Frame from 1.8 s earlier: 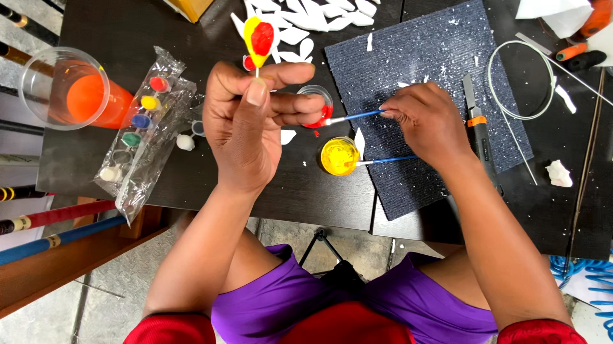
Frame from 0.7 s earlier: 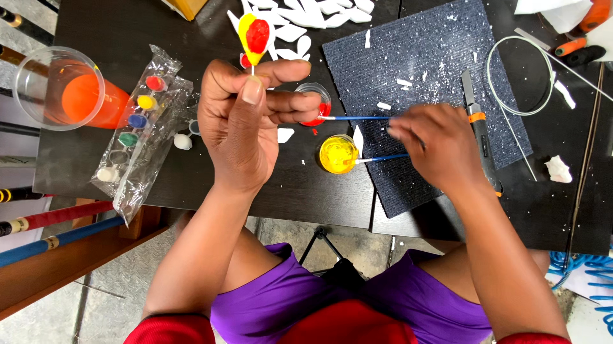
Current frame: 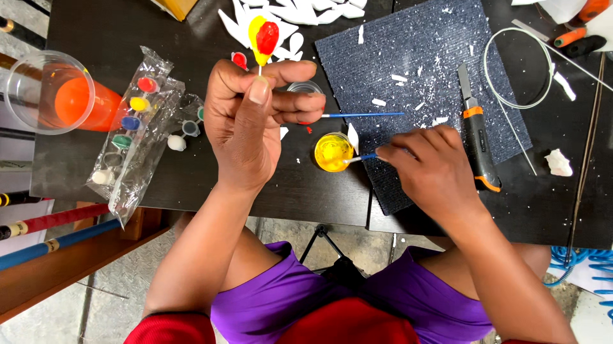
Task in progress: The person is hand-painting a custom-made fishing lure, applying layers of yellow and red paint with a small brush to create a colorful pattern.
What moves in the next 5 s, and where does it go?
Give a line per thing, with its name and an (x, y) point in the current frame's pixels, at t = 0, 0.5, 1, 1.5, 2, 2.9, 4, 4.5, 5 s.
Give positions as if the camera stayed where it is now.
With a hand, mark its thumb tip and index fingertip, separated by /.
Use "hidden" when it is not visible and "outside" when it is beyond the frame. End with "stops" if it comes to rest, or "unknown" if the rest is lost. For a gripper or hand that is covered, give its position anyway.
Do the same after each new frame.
yellow, red and white foam lure on a stick: (263, 39) (263, 41) (288, 45) (311, 58) (293, 59) (302, 64) (301, 74) (298, 64) (298, 71)
blue paintbrush with yellow-stained bristles: (375, 156) (373, 149) (441, 167) (511, 126) (417, 124) (401, 126) (398, 136) (394, 129) (389, 131)
left hand: (262, 87)/(259, 90) (259, 89)/(259, 91) (277, 93)/(281, 99) (296, 97)/(299, 102) (283, 98)/(286, 99) (290, 98)/(287, 100) (290, 103)/(285, 104) (287, 97)/(290, 95) (288, 103)/(286, 101)
right hand: (399, 146)/(380, 152) (395, 141)/(379, 142) (450, 186)/(430, 178) (534, 146)/(543, 121) (405, 130)/(421, 112) (404, 132)/(403, 114) (409, 132)/(369, 105) (386, 147)/(395, 115) (387, 144)/(392, 120)

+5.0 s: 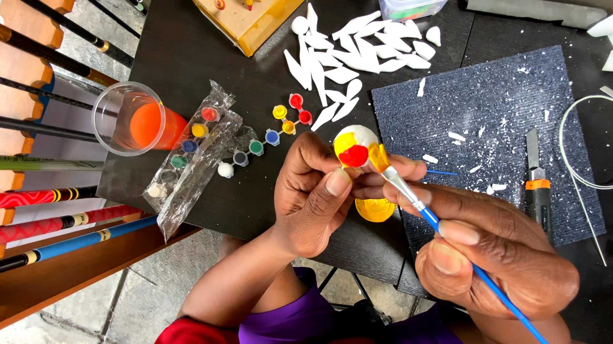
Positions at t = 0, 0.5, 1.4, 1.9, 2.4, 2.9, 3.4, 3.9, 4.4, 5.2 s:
yellow, red and white foam lure on a stick: (354, 147) (354, 145) (348, 142) (347, 140) (347, 138) (347, 136) (347, 133) (346, 132) (349, 118) (352, 126)
blue paintbrush with yellow-stained bristles: (443, 230) (439, 231) (431, 234) (425, 233) (421, 231) (417, 228) (419, 226) (420, 228) (440, 220) (428, 220)
left hand: (338, 179)/(336, 174) (339, 178)/(335, 174) (339, 175)/(332, 171) (340, 173)/(330, 169) (339, 172)/(334, 169) (340, 173)/(339, 167) (340, 170)/(335, 167) (338, 167)/(335, 167) (344, 162)/(343, 163) (342, 164)/(342, 164)
right hand: (439, 244)/(448, 219) (456, 228)/(405, 185) (430, 248)/(430, 221) (422, 248)/(423, 223) (418, 244)/(418, 221) (413, 238)/(416, 220) (415, 236)/(414, 216) (418, 237)/(417, 217) (436, 231)/(442, 206) (422, 234)/(425, 203)

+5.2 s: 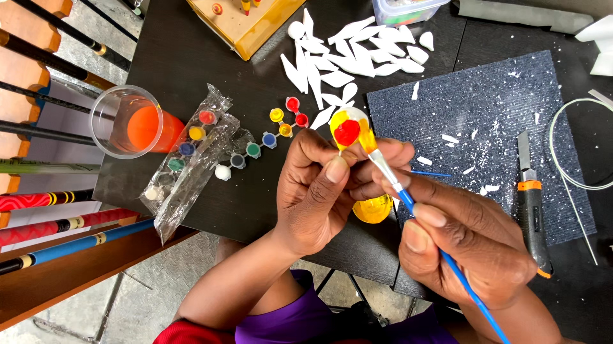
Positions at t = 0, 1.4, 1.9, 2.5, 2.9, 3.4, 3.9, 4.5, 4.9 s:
yellow, red and white foam lure on a stick: (348, 128) (339, 124) (340, 118) (357, 120) (362, 122) (362, 120) (363, 120) (364, 121) (361, 117)
blue paintbrush with yellow-stained bristles: (421, 220) (424, 227) (418, 222) (464, 192) (461, 190) (477, 184) (464, 190) (473, 190) (476, 198)
right hand: (416, 234)/(418, 203) (419, 240)/(418, 212) (410, 225)/(405, 198) (473, 194)/(471, 186) (474, 192)/(463, 192) (458, 204)/(416, 186) (472, 188)/(465, 184) (459, 188)/(425, 157) (493, 194)/(492, 201)

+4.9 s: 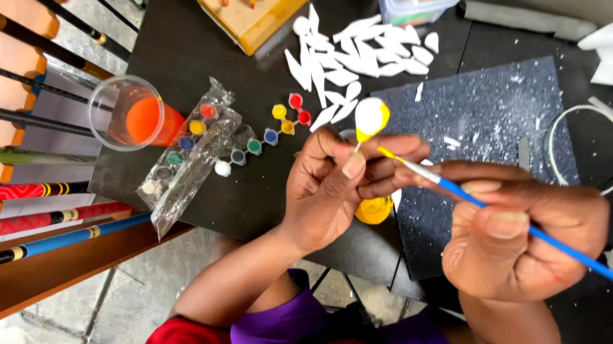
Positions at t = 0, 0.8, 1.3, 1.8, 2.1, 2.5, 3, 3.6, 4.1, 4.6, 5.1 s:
yellow, red and white foam lure on a stick: (371, 118) (379, 122) (380, 123) (380, 123) (378, 122) (377, 123) (363, 116) (370, 119) (335, 113) (364, 117) (368, 118)
blue paintbrush with yellow-stained bristles: (481, 204) (481, 213) (484, 204) (485, 211) (487, 212) (485, 212) (540, 211) (566, 219) outside (452, 253) (430, 248)
left hand: (353, 161)/(353, 168) (358, 162)/(356, 169) (360, 164)/(358, 166) (359, 161)/(358, 166) (357, 163)/(357, 166) (357, 164)/(355, 165) (348, 158)/(350, 161) (350, 157)/(353, 167) (331, 147)/(340, 155) (348, 156)/(350, 155) (350, 147)/(361, 145)
right hand: (499, 199)/(496, 207) (474, 210)/(465, 192) (481, 199)/(468, 185) (481, 206)/(470, 191) (484, 207)/(471, 194) (481, 208)/(469, 190) (588, 243)/(564, 214) outside/(589, 220) outside/(606, 258) (423, 239)/(419, 231) (406, 233)/(405, 232)

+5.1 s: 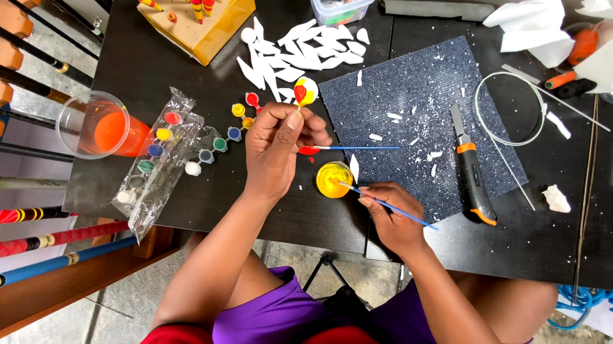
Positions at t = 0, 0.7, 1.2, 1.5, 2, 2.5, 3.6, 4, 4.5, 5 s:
yellow, red and white foam lure on a stick: (305, 92) (299, 89) (298, 89) (295, 89) (297, 89) (302, 89) (319, 97) (318, 96) (317, 104) (262, 80)
blue paintbrush with yellow-stained bristles: (385, 204) (379, 208) (377, 207) (373, 205) (376, 205) (400, 194) (390, 202) (423, 199) (480, 130) (424, 110)
left hand: (294, 118)/(305, 117) (295, 119)/(305, 118) (292, 117)/(303, 115) (289, 118)/(301, 116) (290, 118)/(301, 116) (295, 120)/(307, 116) (311, 126)/(319, 121) (313, 128)/(321, 122) (316, 134)/(325, 129) (268, 112)/(276, 108)
right hand: (363, 195)/(362, 195) (362, 196)/(362, 196) (366, 194)/(363, 192) (365, 194)/(363, 192) (368, 193)/(365, 193) (396, 182)/(386, 188) (372, 190)/(368, 188) (396, 189)/(396, 179) (442, 144)/(434, 129) (406, 127)/(405, 122)

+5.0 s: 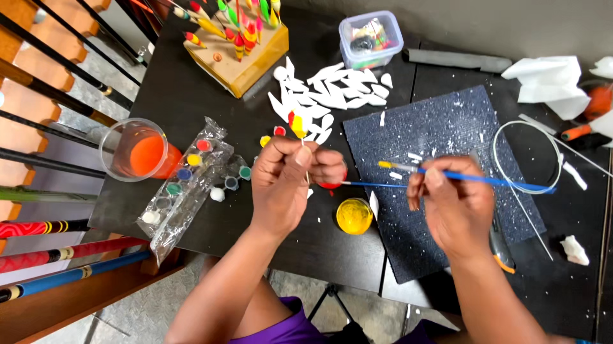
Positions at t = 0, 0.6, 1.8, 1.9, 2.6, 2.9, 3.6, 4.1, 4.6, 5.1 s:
yellow, red and white foam lure on a stick: (301, 124) (319, 127) (320, 125) (318, 125) (319, 125) (317, 126) (409, 210) (429, 224) (356, 171) (447, 251)
blue paintbrush with red-stained bristles: (372, 184) (372, 184) (372, 184) (372, 184) (376, 177) (370, 174) (411, 176) (414, 216) (358, 187) (413, 250)
blue paintbrush with yellow-stained bristles: (465, 177) (407, 249) (399, 247) (402, 250) (402, 250) (402, 250) (402, 250) (402, 250) (402, 250) hidden
small leaf-shaped white foam piece: (374, 204) (374, 204) (374, 204) (374, 204) (374, 204) (374, 204) (374, 204) (374, 204) (374, 204) (379, 188)
left hand: (303, 154)/(310, 150) (315, 157)/(326, 153) (315, 156)/(325, 150) (313, 157)/(323, 151) (315, 156)/(326, 149) (312, 156)/(323, 149) (391, 224)/(399, 217) (411, 244)/(420, 239) (353, 198)/(362, 190) (413, 266)/(420, 253)
right hand: (433, 176)/(431, 171) (413, 244)/(392, 241) (420, 248)/(391, 249) (435, 235)/(397, 236) (411, 173)/(407, 173) (394, 162)/(391, 163) (441, 207)/(432, 211) (426, 259)/(415, 258) (389, 200)/(389, 196) (382, 185)/(377, 184)

